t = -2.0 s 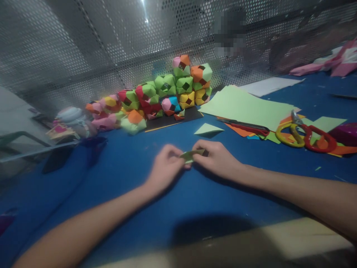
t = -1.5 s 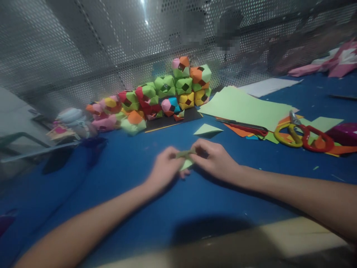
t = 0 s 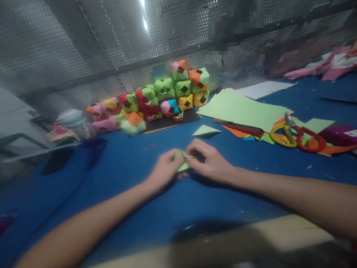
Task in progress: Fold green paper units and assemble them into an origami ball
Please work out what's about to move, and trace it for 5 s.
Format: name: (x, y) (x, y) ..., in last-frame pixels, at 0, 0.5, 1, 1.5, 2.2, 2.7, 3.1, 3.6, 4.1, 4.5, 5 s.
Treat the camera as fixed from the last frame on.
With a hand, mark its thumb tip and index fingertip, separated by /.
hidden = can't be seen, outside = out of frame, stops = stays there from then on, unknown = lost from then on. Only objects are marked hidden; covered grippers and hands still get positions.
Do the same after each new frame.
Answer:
left hand: (188, 155)/(186, 162) (188, 158)/(187, 163) (184, 162)/(187, 163) (188, 156)/(188, 164) (183, 155)/(183, 160) (182, 156)/(182, 159) (181, 152)/(186, 156) (182, 156)/(185, 155) (178, 154)/(178, 155) (180, 155)/(180, 156) (181, 158)/(179, 159)

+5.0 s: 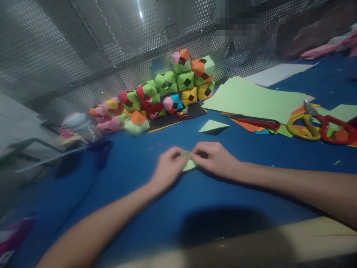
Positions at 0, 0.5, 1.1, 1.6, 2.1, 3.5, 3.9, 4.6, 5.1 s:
small light green folded paper unit: (189, 162) (190, 163) (193, 165) (194, 170) (195, 173) (190, 163) (190, 163) (196, 165) (190, 161)
left hand: (189, 157)/(187, 159) (186, 154)/(192, 155) (189, 157)/(192, 158) (191, 160)/(193, 163) (193, 160)/(194, 165) (188, 155)/(190, 155) (187, 154)/(190, 155) (194, 159)/(196, 160) (186, 154)/(188, 155)

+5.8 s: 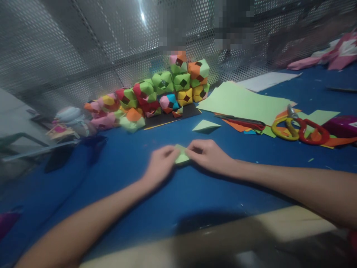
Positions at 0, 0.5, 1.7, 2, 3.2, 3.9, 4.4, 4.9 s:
small light green folded paper unit: (182, 156) (182, 157) (183, 159) (183, 158) (180, 155) (166, 138) (152, 128) (156, 129)
creased light green paper square: (205, 125) (205, 125) (205, 125) (205, 125) (205, 125) (203, 126) (192, 126) (178, 150)
left hand: (180, 151)/(182, 155) (181, 152)/(181, 159) (178, 147)/(184, 145) (179, 149)/(183, 155) (179, 151)/(180, 149) (168, 142)/(168, 137) (157, 132)/(152, 126) (173, 150)/(170, 138)
right hand: (186, 151)/(190, 158) (187, 154)/(191, 160) (186, 151)/(189, 158) (187, 152)/(190, 159) (188, 149)/(188, 155) (211, 124)/(206, 119) (202, 127)/(198, 130) (190, 159)/(185, 151)

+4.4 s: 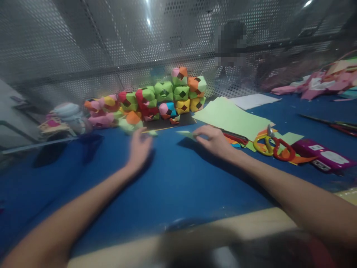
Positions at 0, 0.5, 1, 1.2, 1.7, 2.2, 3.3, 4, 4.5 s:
creased light green paper square: (188, 135) (173, 156) (179, 162) (179, 161) (178, 166) (178, 170) (178, 153) (182, 161) (185, 161)
left hand: (155, 138)/(152, 131) (169, 155)/(167, 143) (173, 160)/(174, 148) (172, 161)/(175, 148) (166, 162)/(175, 153) (171, 165)/(177, 164) (169, 157)/(169, 158) (171, 159)/(171, 161) (171, 160)/(171, 163)
right hand: (197, 137)/(193, 139) (183, 165)/(180, 158) (184, 157)/(181, 156) (185, 156)/(182, 155) (183, 160)/(180, 163) (183, 164)/(178, 168) (180, 153)/(187, 156) (190, 159)/(192, 159) (200, 157)/(203, 160)

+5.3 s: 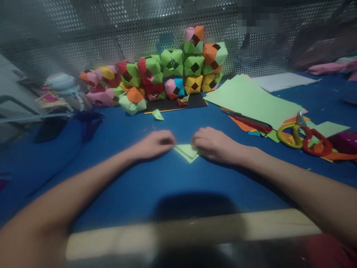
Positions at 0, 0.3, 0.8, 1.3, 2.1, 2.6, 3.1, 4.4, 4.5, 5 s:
creased light green paper square: (188, 152) (187, 152) (186, 152) (186, 152) (188, 153) (188, 152) (191, 153) (192, 152) (191, 149) (189, 135)
left hand: (174, 146)/(174, 148) (173, 146)/(174, 148) (173, 146)/(174, 148) (173, 146)/(174, 148) (183, 143)/(177, 149) (175, 145)/(178, 148) (179, 152)/(183, 155) (181, 151)/(181, 146) (180, 146)/(178, 149) (180, 141)/(178, 139)
right hand: (194, 147)/(195, 151) (195, 149)/(198, 152) (195, 151)/(199, 155) (195, 154)/(199, 156) (200, 158)/(203, 161) (203, 156)/(205, 161) unknown

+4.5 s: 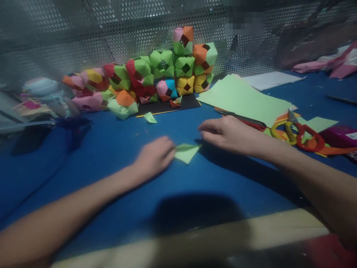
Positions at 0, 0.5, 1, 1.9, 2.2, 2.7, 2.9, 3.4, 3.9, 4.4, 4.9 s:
creased light green paper square: (187, 153) (184, 138) (186, 141) (186, 151) (186, 154) (185, 155) (185, 156) (185, 155) (186, 153) (187, 154) (183, 144)
left hand: (174, 150)/(173, 153) (174, 145)/(172, 143) (172, 140)/(172, 139) (173, 147)/(178, 141) (172, 148)/(182, 143) (174, 149)/(183, 146) (176, 151)/(186, 149) (178, 150)/(185, 149) (176, 151)/(182, 147) (178, 151)/(183, 146) (174, 145)/(175, 140)
right hand: (201, 135)/(200, 139) (192, 148)/(191, 152) (197, 147)/(201, 151) (195, 148)/(192, 150) (194, 150)/(188, 151) (189, 154)/(191, 154) (189, 154)/(190, 153) (189, 153)/(190, 153) (195, 152)/(200, 154) (196, 148)/(203, 153) (191, 144)/(187, 123)

